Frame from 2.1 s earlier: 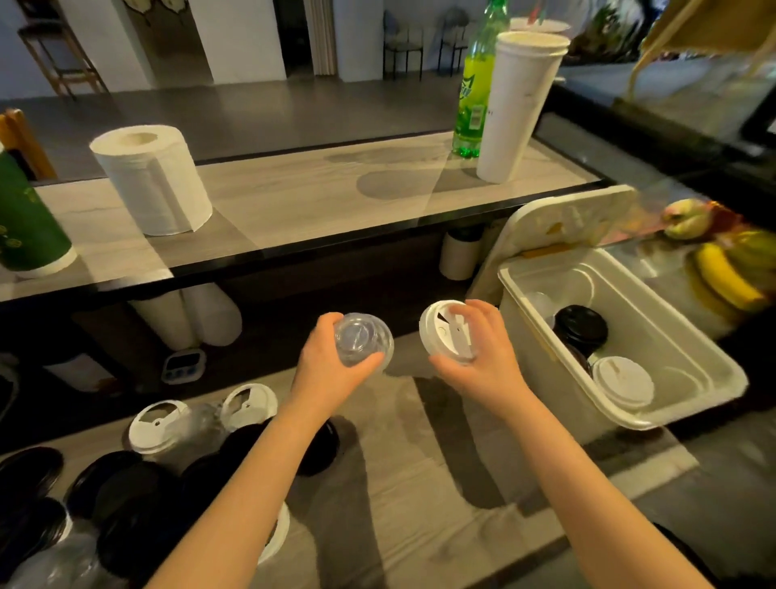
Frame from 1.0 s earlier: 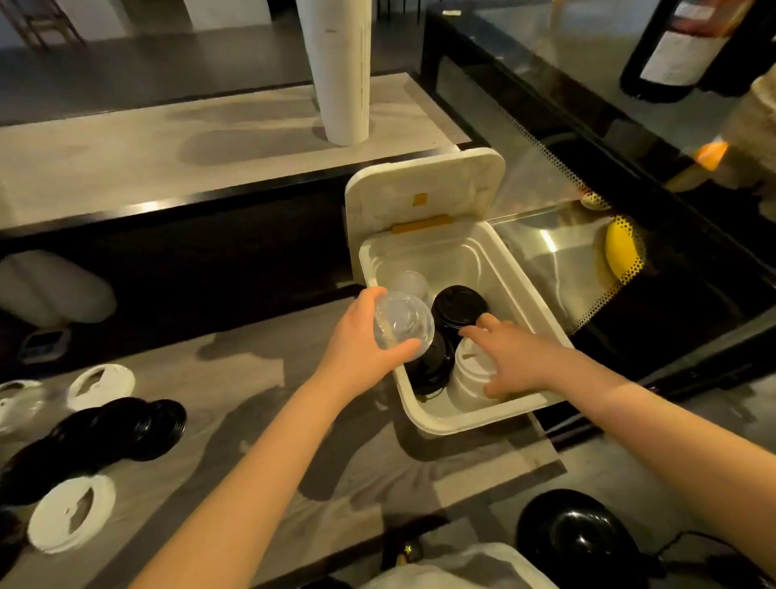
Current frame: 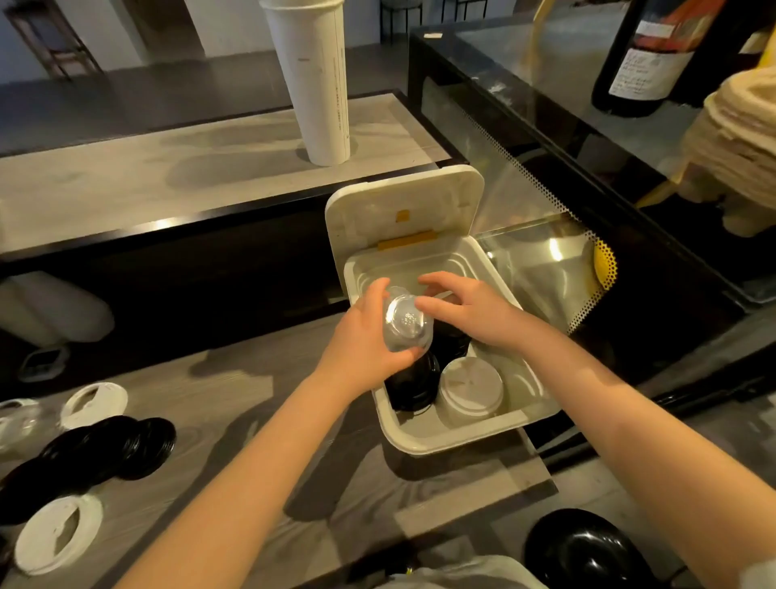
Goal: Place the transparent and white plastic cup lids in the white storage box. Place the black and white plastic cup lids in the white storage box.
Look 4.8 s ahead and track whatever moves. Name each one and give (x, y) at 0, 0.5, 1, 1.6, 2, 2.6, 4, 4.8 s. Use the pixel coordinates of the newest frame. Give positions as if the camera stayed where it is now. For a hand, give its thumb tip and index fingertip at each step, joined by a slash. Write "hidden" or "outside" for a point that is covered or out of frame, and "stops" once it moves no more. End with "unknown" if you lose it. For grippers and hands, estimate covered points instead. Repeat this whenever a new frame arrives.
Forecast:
transparent plastic cup lid: (407, 321) (396, 299) (394, 302) (391, 312) (391, 308) (391, 301) stops
black plastic cup lid: hidden hidden hidden hidden outside outside outside (201, 381)
white plastic cup lid: (58, 533) (58, 533) (58, 533) (58, 533) (58, 533) (58, 533) (36, 520) (321, 357)
left hand: (426, 348)/(389, 274) (411, 325)/(371, 252) (385, 348)/(359, 295) (385, 347)/(361, 298) (321, 328)/(302, 295) (81, 458)/(73, 419) outside (225, 410)/(185, 332)
right hand: (413, 302)/(413, 280) (394, 288)/(398, 269) (388, 292)/(407, 289) (388, 282)/(408, 278) (365, 285)/(376, 267) (149, 438)/(158, 393) (17, 569)/(54, 475) (294, 385)/(348, 314)

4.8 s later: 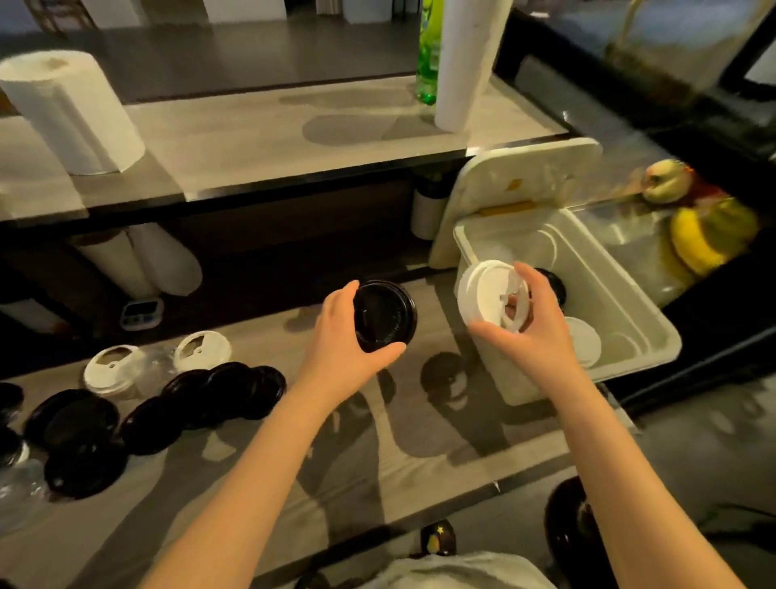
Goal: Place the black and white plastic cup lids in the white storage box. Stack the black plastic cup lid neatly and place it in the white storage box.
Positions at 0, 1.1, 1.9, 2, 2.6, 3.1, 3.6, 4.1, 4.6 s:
black plastic cup lid: (383, 316) (520, 280) (542, 276) (543, 276) (547, 276) (540, 285) stops
white plastic cup lid: (495, 298) (566, 340) stops
left hand: (405, 342)/(356, 274) (541, 304)/(501, 248) (536, 298)/(514, 240) (517, 294)/(493, 246) (509, 301)/(483, 260) (509, 300)/(483, 259) (510, 301)/(484, 262) (464, 287)/(445, 248) (266, 348)/(249, 321)
right hand: (468, 322)/(510, 263) (573, 367)/(557, 313) (541, 265)/(540, 257) (544, 261)/(548, 253) (546, 261)/(548, 251) (537, 267)/(534, 250) (533, 299)/(545, 270) (507, 263)/(510, 238) (326, 339)/(323, 310)

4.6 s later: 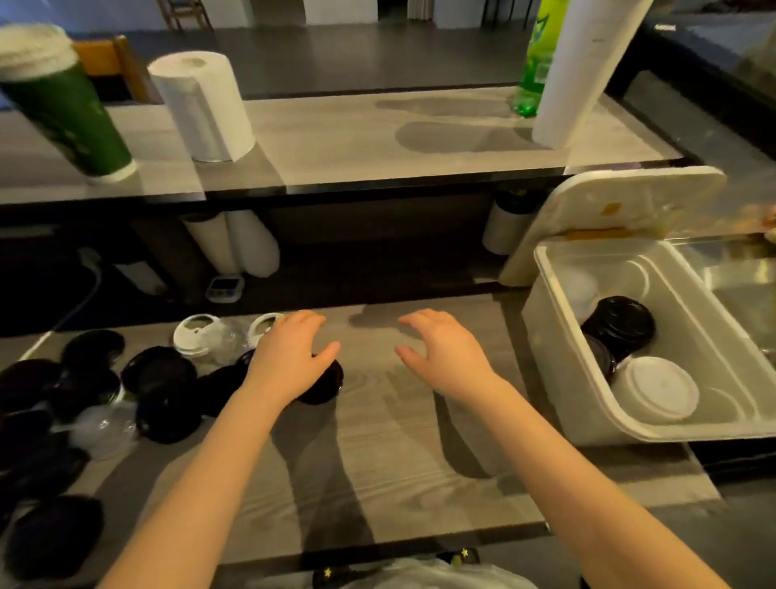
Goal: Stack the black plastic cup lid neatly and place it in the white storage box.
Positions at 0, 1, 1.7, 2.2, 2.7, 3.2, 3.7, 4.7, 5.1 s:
black plastic cup lid: (321, 380) (327, 377) (363, 355) (340, 348) (277, 371) hidden hidden hidden hidden
black plastic cup lid: (299, 370) (299, 370) (314, 368) (292, 347) (263, 371) (175, 375) (159, 379) (368, 327) (518, 302)
black plastic cup lid with tab: (265, 371) (265, 371) (265, 371) (265, 371) (265, 371) (265, 371) (269, 377) (465, 328) (618, 306)
left hand: (337, 341)/(323, 312) (277, 374)/(259, 339) (316, 366)/(306, 349) (294, 336)/(294, 335) (260, 364)/(267, 350) (183, 386)/(167, 372) (171, 392)/(150, 375) (366, 337)/(357, 308) (502, 306)/(499, 273)
right hand: (395, 342)/(395, 313) (311, 403)/(331, 354) (345, 384)/(366, 334) (320, 378)/(344, 326) (267, 403)/(271, 338) (277, 386)/(282, 346) (269, 391)/(266, 367) (464, 318)/(469, 290) (618, 290)/(625, 282)

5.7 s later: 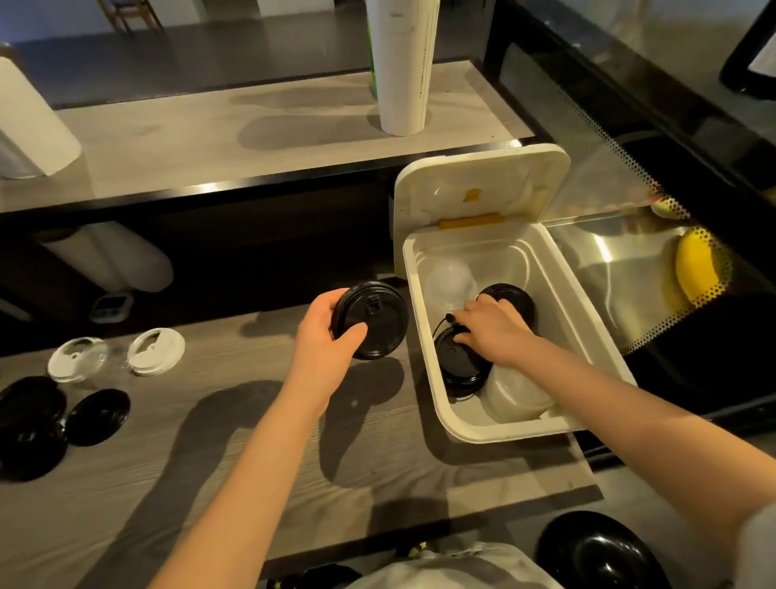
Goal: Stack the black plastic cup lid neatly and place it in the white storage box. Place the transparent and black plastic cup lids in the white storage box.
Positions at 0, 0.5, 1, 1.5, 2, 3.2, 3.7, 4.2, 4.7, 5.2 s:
black plastic cup lid: (370, 319) (429, 293) (504, 266) (509, 297) (507, 302) (471, 313) hidden hidden hidden hidden
transparent plastic cup lid: (107, 364) (107, 364) (107, 364) (107, 364) (107, 364) (107, 364) (107, 364) (107, 364) (107, 364) (70, 363)
left hand: (366, 324)/(358, 290) (419, 299)/(409, 265) (472, 267)/(460, 233) (462, 312)/(461, 273) (463, 313)/(463, 275) (240, 334)/(231, 298) (7, 416)/(5, 388) outside outside outside
right hand: (450, 331)/(454, 318) (479, 272)/(474, 247) (507, 259)/(504, 241) (522, 277)/(510, 272) (492, 323)/(499, 279) (279, 318)/(283, 279) (59, 402)/(74, 365) (54, 445)/(67, 410) (73, 382)/(95, 329) (46, 384)/(79, 343)

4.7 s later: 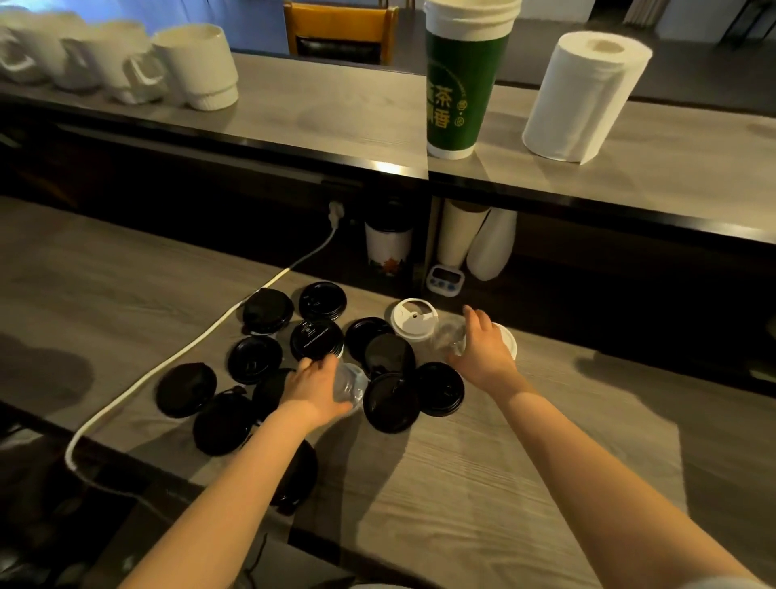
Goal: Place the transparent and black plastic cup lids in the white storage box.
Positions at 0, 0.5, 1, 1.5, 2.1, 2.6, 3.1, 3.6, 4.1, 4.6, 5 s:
transparent plastic cup lid: (347, 384) (347, 387) (366, 359) (386, 361) (377, 343) (371, 342) (389, 346) (379, 350) (360, 373) (303, 392) (316, 392)
transparent plastic cup lid: (451, 336) (446, 332) (400, 333) (394, 353) hidden hidden hidden hidden hidden hidden hidden
transparent plastic cup lid: hidden hidden hidden hidden (444, 346) (455, 334) (403, 347) hidden hidden hidden hidden
black plastic cup lid: (392, 402) (392, 402) (392, 402) (392, 402) (392, 402) (392, 402) (392, 402) (392, 402) (392, 402) (392, 402) (382, 428)
left hand: (354, 399)/(336, 364) (359, 405)/(333, 369) (382, 382)/(353, 333) (388, 337)/(379, 328) (385, 344)/(366, 316) (380, 342)/(358, 316) (393, 322)/(383, 319) (387, 350)/(370, 317) (355, 379)/(347, 346) (306, 396)/(289, 375) (316, 397)/(296, 375)
right hand: (443, 351)/(467, 306) (429, 344)/(458, 316) (378, 358)/(391, 319) (382, 379)/(391, 318) (432, 364)/(434, 311) (436, 343)/(452, 306) (391, 368)/(404, 316) (403, 353)/(406, 310) (369, 375)/(374, 343) (402, 407)/(416, 390) (375, 432)/(408, 398)

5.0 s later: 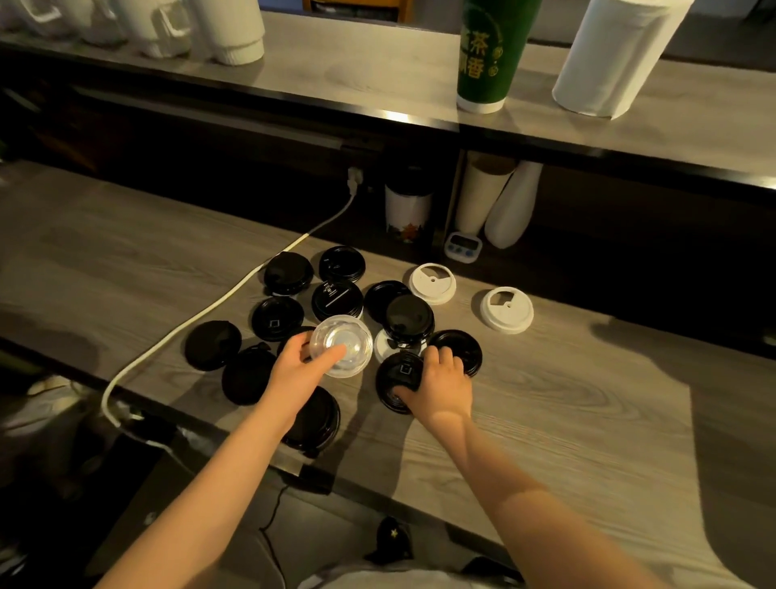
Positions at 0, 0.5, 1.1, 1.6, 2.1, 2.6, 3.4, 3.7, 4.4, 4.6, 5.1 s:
transparent plastic cup lid: (341, 345) (371, 342) (373, 327) (385, 323) (553, 319) outside outside outside outside outside outside
black plastic cup lid: (403, 381) (467, 347) (457, 350) (461, 356) (667, 361) outside outside outside outside outside outside
left hand: (344, 346)/(322, 329) (373, 342)/(356, 324) (375, 327)/(356, 312) (391, 324)/(374, 305) (556, 322)/(534, 297) outside outside outside outside outside outside
right hand: (396, 385)/(428, 355) (470, 345)/(489, 336) (442, 350)/(476, 323) (462, 355)/(478, 332) (669, 360)/(693, 326) outside outside outside outside outside outside

